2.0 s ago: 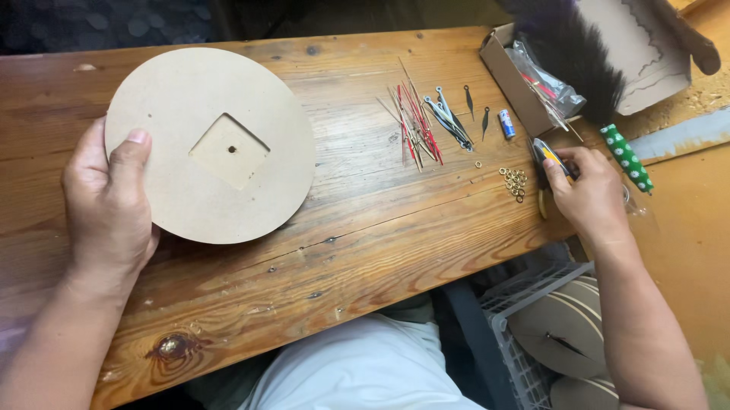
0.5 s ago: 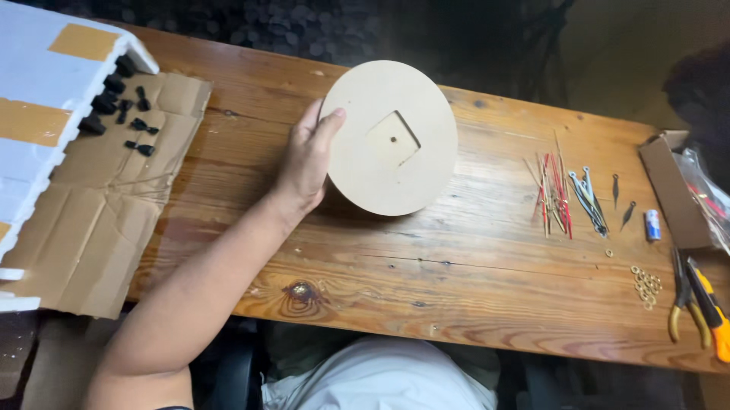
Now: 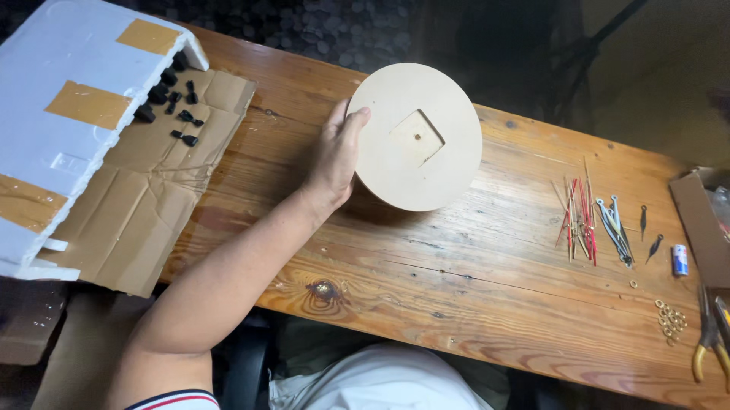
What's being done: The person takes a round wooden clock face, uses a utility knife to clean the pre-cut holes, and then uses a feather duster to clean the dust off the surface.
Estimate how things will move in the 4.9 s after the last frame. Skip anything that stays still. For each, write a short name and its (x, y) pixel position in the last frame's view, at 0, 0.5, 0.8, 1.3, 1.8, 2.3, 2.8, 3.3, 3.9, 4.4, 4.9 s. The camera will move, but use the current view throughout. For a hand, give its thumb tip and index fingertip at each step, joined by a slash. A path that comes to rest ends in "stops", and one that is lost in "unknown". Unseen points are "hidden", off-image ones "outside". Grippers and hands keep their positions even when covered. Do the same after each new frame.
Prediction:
round wooden clock face: (414, 137) (352, 72) (307, 45) (293, 37) (295, 35) (356, 51) (365, 98) (387, 120) (375, 138) (396, 224) (379, 223)
feather duster: hidden (557, 108) (419, 104) (405, 95) (405, 88) (394, 133) (557, 91) (417, 194) (628, 142) (555, 147) (478, 177)
left hand: (372, 112)/(376, 100) (310, 77)/(309, 64) (276, 61)/(269, 45) (260, 56)/(254, 34) (262, 55)/(263, 39) (305, 100)/(320, 82) (313, 96)/(319, 87) (323, 148)/(318, 130) (308, 158)/(311, 131) (352, 248)/(376, 239) (324, 242)/(335, 254)

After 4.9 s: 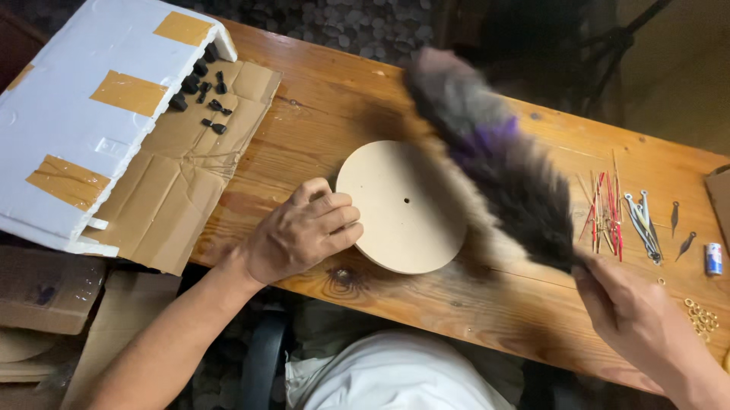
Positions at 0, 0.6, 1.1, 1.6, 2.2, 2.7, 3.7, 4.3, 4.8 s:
round wooden clock face: (403, 206) (341, 111) (398, 163) (388, 113) (443, 174) (436, 136) (391, 97) (425, 132) (430, 136)
feather duster: (502, 165) (439, 239) (486, 144) (371, 263) (548, 96) (557, 69) (525, 71) (510, 88) (521, 70)
left hand: (348, 223)/(359, 236) (250, 168)/(265, 178) (339, 193)/(343, 199) (314, 153)/(322, 162) (387, 219)/(385, 218) (364, 112)/(379, 111) (320, 73)/(337, 78) (364, 89)/(370, 109) (374, 99)/(364, 128)
right hand: (584, 289)/(577, 258) (544, 304)/(560, 307) (548, 212)/(555, 217) (472, 368)/(451, 311) (517, 187)/(523, 193) (509, 157)/(522, 162) (533, 180)/(538, 143) (534, 194)/(540, 159) (534, 188)/(551, 148)

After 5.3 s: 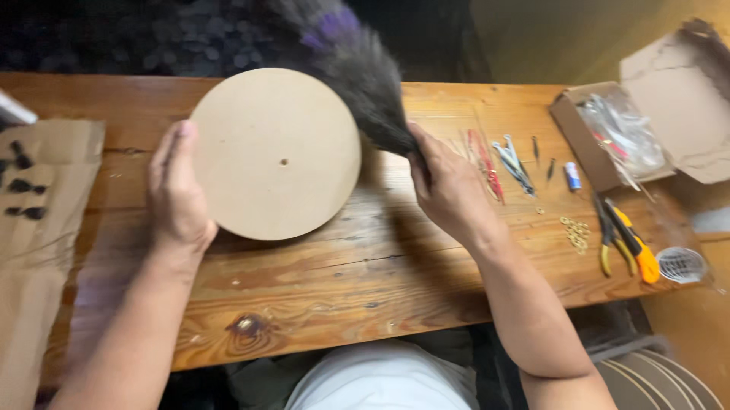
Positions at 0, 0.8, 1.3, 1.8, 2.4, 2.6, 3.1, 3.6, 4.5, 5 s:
round wooden clock face: (277, 155) (299, 158) (305, 154) (308, 167) (334, 164) (342, 172) (341, 203) (344, 215) (350, 226) (345, 231)
left hand: (188, 125)/(210, 129) (206, 133)/(225, 132) (218, 121)/(246, 122) (231, 133)/(252, 144) (261, 169)/(271, 169) (276, 201)/(276, 179) (279, 241)/(278, 234) (293, 264)/(318, 230) (342, 318)/(323, 272) (350, 315)/(330, 275)

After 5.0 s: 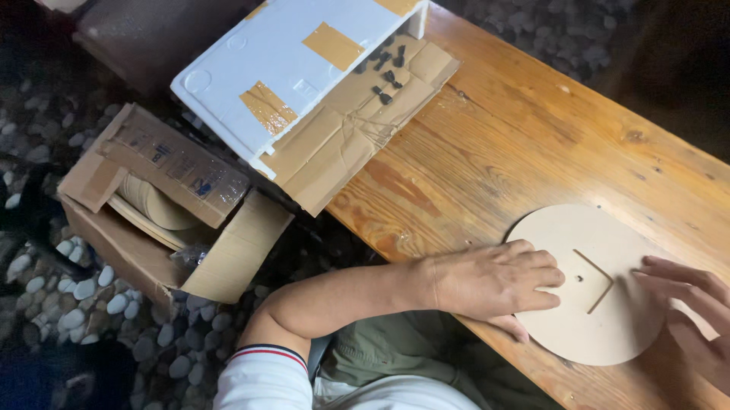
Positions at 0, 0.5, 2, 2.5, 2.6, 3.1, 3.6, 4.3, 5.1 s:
black clock movement: hidden hidden hidden hidden hidden (386, 80) (440, 96) (613, 256) (622, 260)
left hand: (527, 351)/(541, 306) (397, 118)/(406, 120) (327, 69)/(341, 64) (324, 69)/(335, 65) (324, 63)/(339, 68) (324, 65)/(334, 72) (341, 76)/(348, 82) (613, 244)/(627, 231) (596, 282)/(642, 231)
right hand: (674, 314)/(642, 289) (530, 175)/(527, 162) (360, 73)/(365, 69) (372, 80)/(381, 79) (365, 82)/(380, 76) (385, 87)/(398, 80) (459, 109)/(457, 104) (623, 286)/(634, 259) (615, 303)/(664, 247)

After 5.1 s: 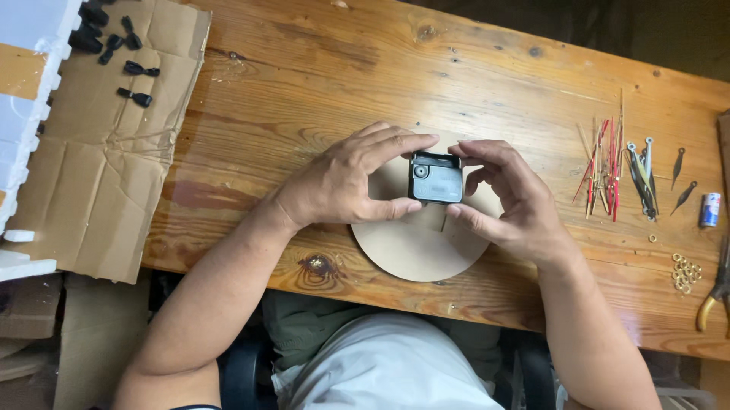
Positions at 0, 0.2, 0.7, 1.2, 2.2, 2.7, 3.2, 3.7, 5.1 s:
black clock movement: (436, 179) (437, 184) (442, 169) (466, 163) (428, 206) (432, 206) (445, 208) (441, 210) (438, 204)
left hand: (420, 214)/(438, 146) (412, 216)/(440, 144) (424, 206)/(437, 129) (435, 199)/(438, 125) (391, 167)/(370, 160) (396, 166)/(374, 164) (399, 168)/(407, 151) (395, 160)/(401, 145) (396, 157)/(401, 143)
right hand: (449, 217)/(465, 149) (450, 222)/(471, 144) (470, 211)/(489, 137) (488, 177)/(487, 143) (454, 212)/(455, 192) (456, 208)/(458, 194) (469, 213)/(467, 194) (468, 223)/(474, 203) (440, 243)/(451, 185)

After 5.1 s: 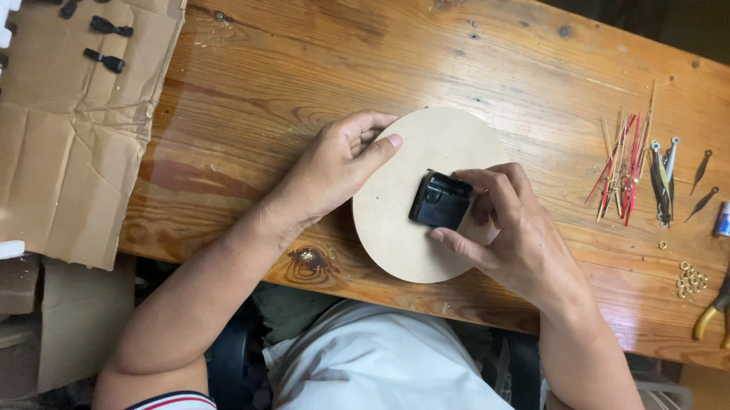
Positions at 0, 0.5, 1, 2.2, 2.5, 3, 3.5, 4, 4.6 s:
round wooden clock face: (431, 195) (437, 192) (455, 200) (459, 203) (458, 204) (456, 201) (455, 182) (462, 183) (458, 187)
black clock movement: (441, 200) (444, 204) (451, 217) (453, 224) (451, 226) (449, 222) (454, 201) (454, 205) (453, 209)
left hand: (400, 147)/(406, 129) (401, 153)/(409, 130) (411, 175)/(432, 145) (412, 185)/(433, 151) (414, 186)/(439, 153) (412, 181)/(436, 150) (402, 158)/(422, 127) (430, 228)/(406, 121) (436, 209)/(392, 155)
right hand: (440, 243)/(457, 181) (444, 252)/(475, 183) (452, 258)/(503, 215) (447, 257)/(487, 212) (447, 256)/(479, 218) (446, 252)/(473, 210) (472, 242)/(569, 134) (467, 240)/(579, 140) (484, 230)/(570, 145)

